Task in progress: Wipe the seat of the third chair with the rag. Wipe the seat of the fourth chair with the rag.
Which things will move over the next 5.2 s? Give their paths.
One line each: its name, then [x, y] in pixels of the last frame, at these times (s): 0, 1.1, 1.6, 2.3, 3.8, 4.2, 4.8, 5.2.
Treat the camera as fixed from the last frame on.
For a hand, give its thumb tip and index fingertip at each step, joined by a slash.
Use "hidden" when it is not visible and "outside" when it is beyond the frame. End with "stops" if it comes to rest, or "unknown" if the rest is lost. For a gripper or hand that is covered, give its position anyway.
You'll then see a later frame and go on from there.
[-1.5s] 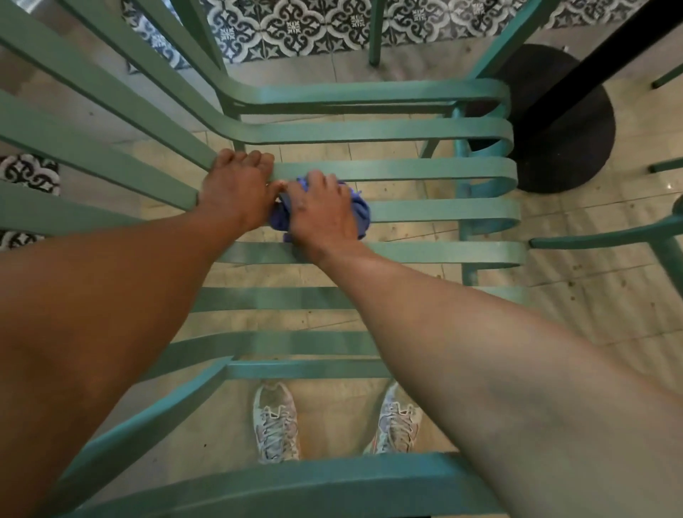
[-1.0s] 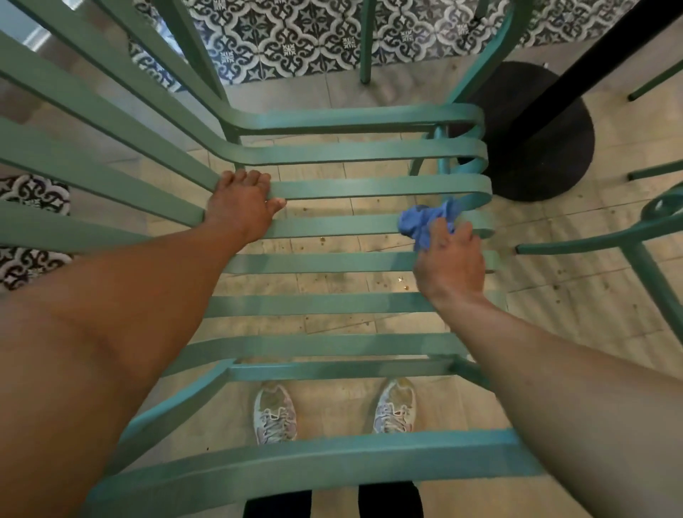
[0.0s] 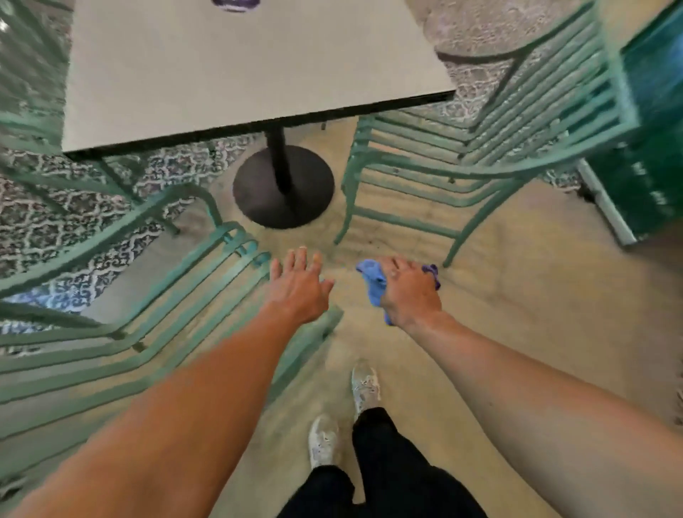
blue rag: [384, 284] outside outside [681, 26] [464, 56] [413, 130] [467, 191] [357, 152]
left hand: [330, 276]/[316, 249] outside/[663, 263] outside/[665, 150] [657, 24]/[622, 39] [489, 74]/[494, 97] [456, 149]/[462, 167] [451, 164]/[455, 181] [448, 167]/[454, 183]
right hand: [387, 293]/[381, 267] outside outside outside/[671, 20] [461, 49]/[456, 60] [412, 125]/[400, 129] [463, 184]/[465, 195] [368, 161]/[356, 164]

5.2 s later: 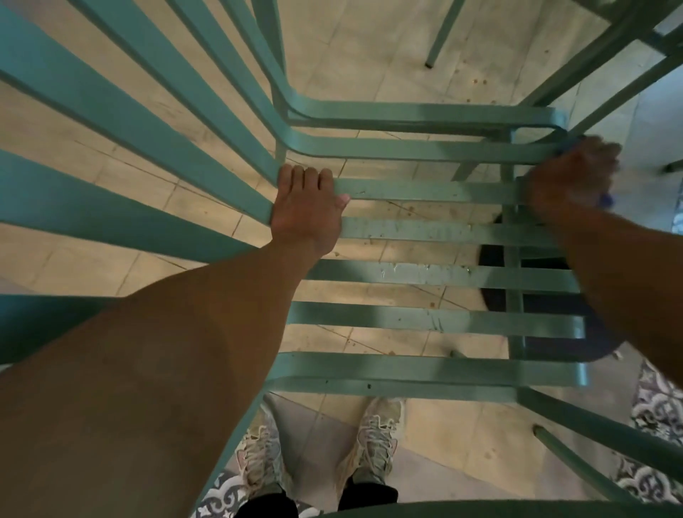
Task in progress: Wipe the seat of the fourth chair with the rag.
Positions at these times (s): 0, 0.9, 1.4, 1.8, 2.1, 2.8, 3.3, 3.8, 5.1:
blue rag: [582, 166] [350, 157] [365, 207] [565, 273] [331, 274] [295, 323] [355, 333] [500, 241] [506, 139]
left hand: [344, 191]/[321, 172] [340, 204]/[318, 182] [333, 210]/[321, 178] [344, 194]/[321, 177] stops
right hand: [548, 147]/[572, 135] [340, 169]/[342, 151] [345, 240]/[345, 223] [558, 273]/[581, 269] [289, 314]/[283, 292] [287, 370]/[263, 345] [347, 336]/[345, 331] [451, 219]/[451, 202] [474, 139]/[492, 123]

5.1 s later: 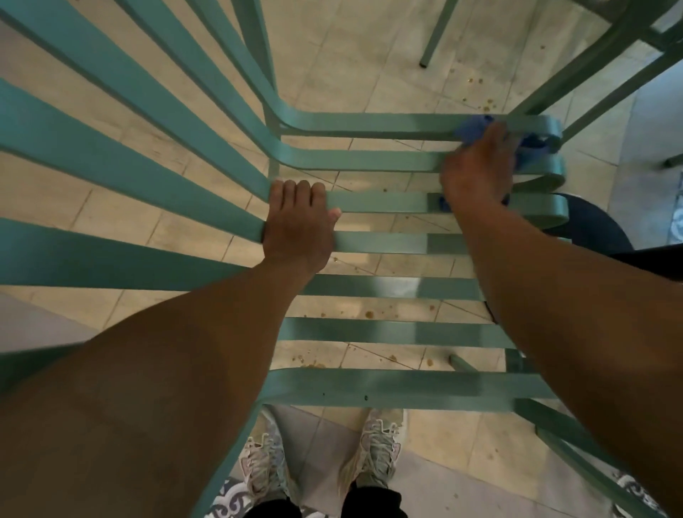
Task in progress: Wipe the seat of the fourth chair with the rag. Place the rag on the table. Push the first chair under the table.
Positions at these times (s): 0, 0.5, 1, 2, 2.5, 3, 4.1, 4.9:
blue rag: [502, 147] [503, 142] [380, 262] hidden hidden hidden hidden hidden
left hand: [335, 207]/[313, 190] [335, 209]/[314, 190] [340, 262]/[336, 223] unknown
right hand: [469, 148]/[487, 131] [498, 157]/[510, 130] [367, 294]/[360, 273] unknown

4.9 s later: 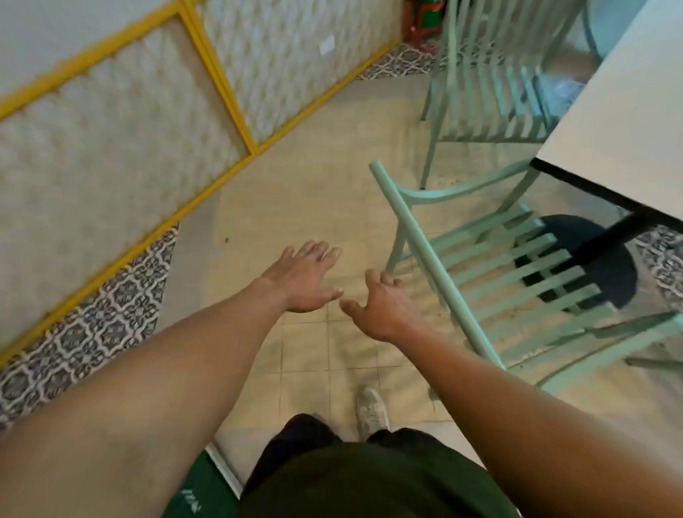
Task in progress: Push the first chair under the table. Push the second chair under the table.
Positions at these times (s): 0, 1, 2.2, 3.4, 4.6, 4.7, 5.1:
green slatted armchair: [502, 283] [484, 289] [487, 331] [544, 298] outside stops
left hand: [344, 286]/[339, 244] [427, 292]/[418, 272] [426, 370]/[417, 336] [534, 329]/[511, 298] outside outside outside
right hand: [344, 300]/[370, 273] [495, 393]/[493, 382] [514, 458]/[510, 443] [638, 404]/[633, 399] outside outside outside

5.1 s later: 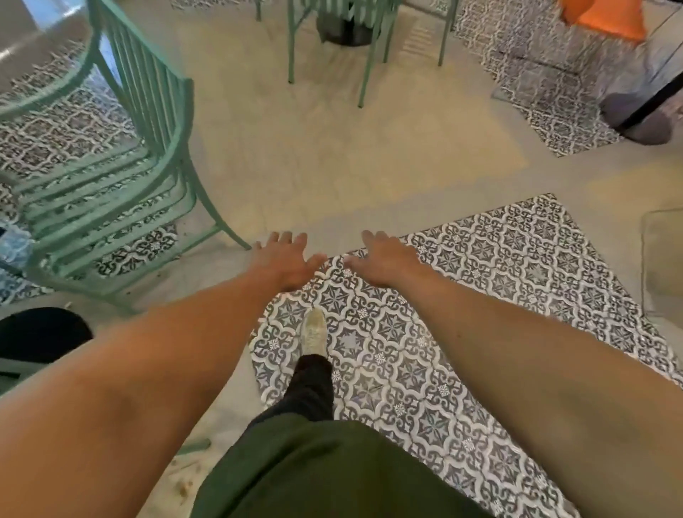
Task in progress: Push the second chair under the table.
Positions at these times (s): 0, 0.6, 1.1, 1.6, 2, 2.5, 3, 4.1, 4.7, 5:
green slatted armchair: [117, 192] [117, 192] [117, 192] [117, 192] [134, 184] [137, 173] [143, 162] [60, 216] [43, 234] [40, 233]
left hand: [323, 253]/[302, 232] [294, 77]/[275, 78] [201, 4]/[172, 9] [124, 4]/[85, 35] [170, 62]/[167, 77] [174, 43]/[166, 60] outside/[160, 39] [65, 44]/[84, 76] [44, 57]/[62, 93] [43, 58]/[61, 96]
right hand: [344, 257]/[364, 234] [310, 79]/[320, 68] [218, 15]/[206, 6] [127, 11]/[72, 0] [134, 24]/[134, 41] [126, 5]/[122, 16] outside/[109, 3] [6, 35]/[4, 28] outside outside

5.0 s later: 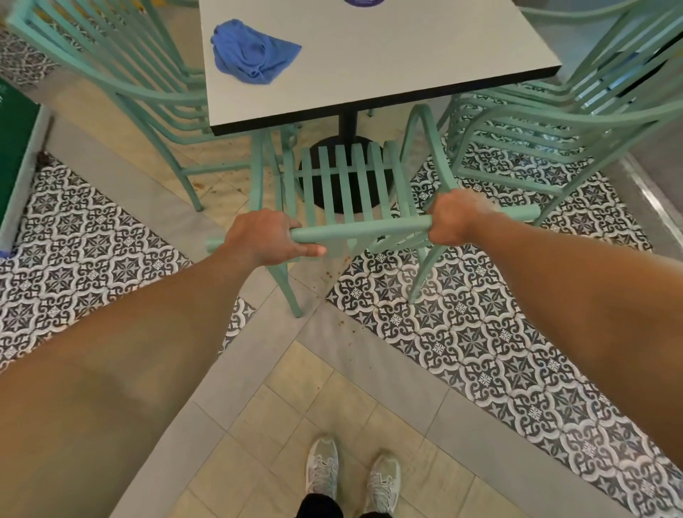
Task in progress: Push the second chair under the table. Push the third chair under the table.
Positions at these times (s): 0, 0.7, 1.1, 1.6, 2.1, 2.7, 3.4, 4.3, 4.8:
green slatted armchair: [350, 203] [327, 190] stops
green slatted armchair: [550, 126] [550, 126] [550, 126] [550, 126] [550, 126] [550, 126] [551, 105] [541, 100] [515, 90]
left hand: [327, 249]/[297, 241] [430, 359]/[428, 299] [625, 352]/[594, 315] outside outside outside outside outside outside
right hand: [433, 227]/[442, 229] [470, 337]/[503, 303] [646, 362]/[660, 353] outside outside outside outside outside outside

